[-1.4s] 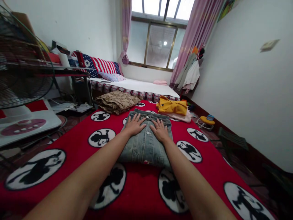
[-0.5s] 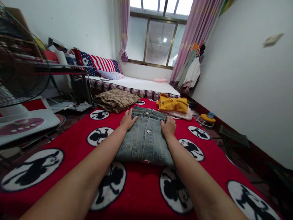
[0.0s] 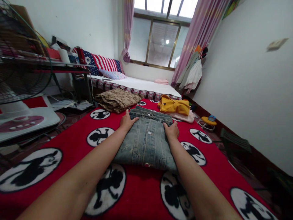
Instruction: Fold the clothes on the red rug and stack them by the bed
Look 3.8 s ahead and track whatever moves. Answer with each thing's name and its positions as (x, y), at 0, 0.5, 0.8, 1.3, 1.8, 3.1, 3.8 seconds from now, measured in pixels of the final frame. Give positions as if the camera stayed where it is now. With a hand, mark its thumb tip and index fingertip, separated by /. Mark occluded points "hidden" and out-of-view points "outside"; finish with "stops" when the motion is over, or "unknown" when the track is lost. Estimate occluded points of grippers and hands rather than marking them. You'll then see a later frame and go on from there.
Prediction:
blue denim jacket: (148, 138) (147, 140) (153, 85) (148, 122) (148, 125) (149, 126) (150, 126)
left hand: (138, 118)/(128, 109) (137, 116)/(133, 116) (143, 76)/(138, 66) (145, 149)/(156, 140) (137, 133)/(143, 126) (116, 125)/(125, 120) (152, 121)/(150, 112)
right hand: (165, 123)/(174, 121) (163, 119)/(166, 117) (175, 90)/(179, 86) (185, 127)/(186, 127) (169, 139)/(163, 126) (169, 138)/(164, 139) (164, 133)/(171, 141)

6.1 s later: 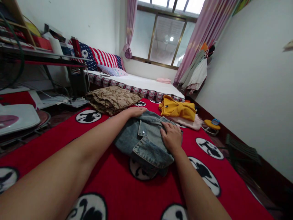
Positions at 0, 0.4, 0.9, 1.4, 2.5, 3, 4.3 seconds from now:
left hand: (147, 110)/(146, 110) (144, 109)/(140, 108) (138, 113)/(134, 109) unknown

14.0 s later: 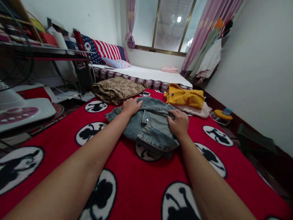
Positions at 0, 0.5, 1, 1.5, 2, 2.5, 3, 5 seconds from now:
blue denim jacket: (147, 124) (147, 124) (147, 124) (147, 124) (147, 124) (147, 125) (147, 125) (186, 84)
left hand: (142, 101)/(138, 99) (142, 101)/(138, 98) (142, 101)/(138, 98) (142, 102)/(138, 99) (142, 102)/(138, 99) (142, 102)/(138, 99) (139, 101)/(129, 102) (140, 109)/(142, 110)
right hand: (169, 116)/(168, 111) (169, 116)/(168, 112) (169, 116)/(168, 112) (169, 116)/(168, 111) (169, 116)/(168, 111) (169, 116)/(168, 112) (169, 116)/(168, 112) (204, 78)/(215, 81)

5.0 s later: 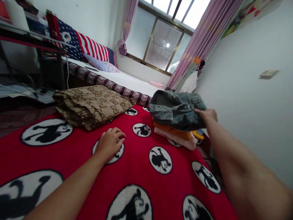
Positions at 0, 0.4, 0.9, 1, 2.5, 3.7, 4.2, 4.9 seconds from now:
blue denim jacket: (176, 110) (178, 115) (180, 122) stops
brown patterned garment: (92, 106) (92, 106) (92, 106) (92, 106) hidden (111, 137) (110, 137) (117, 138)

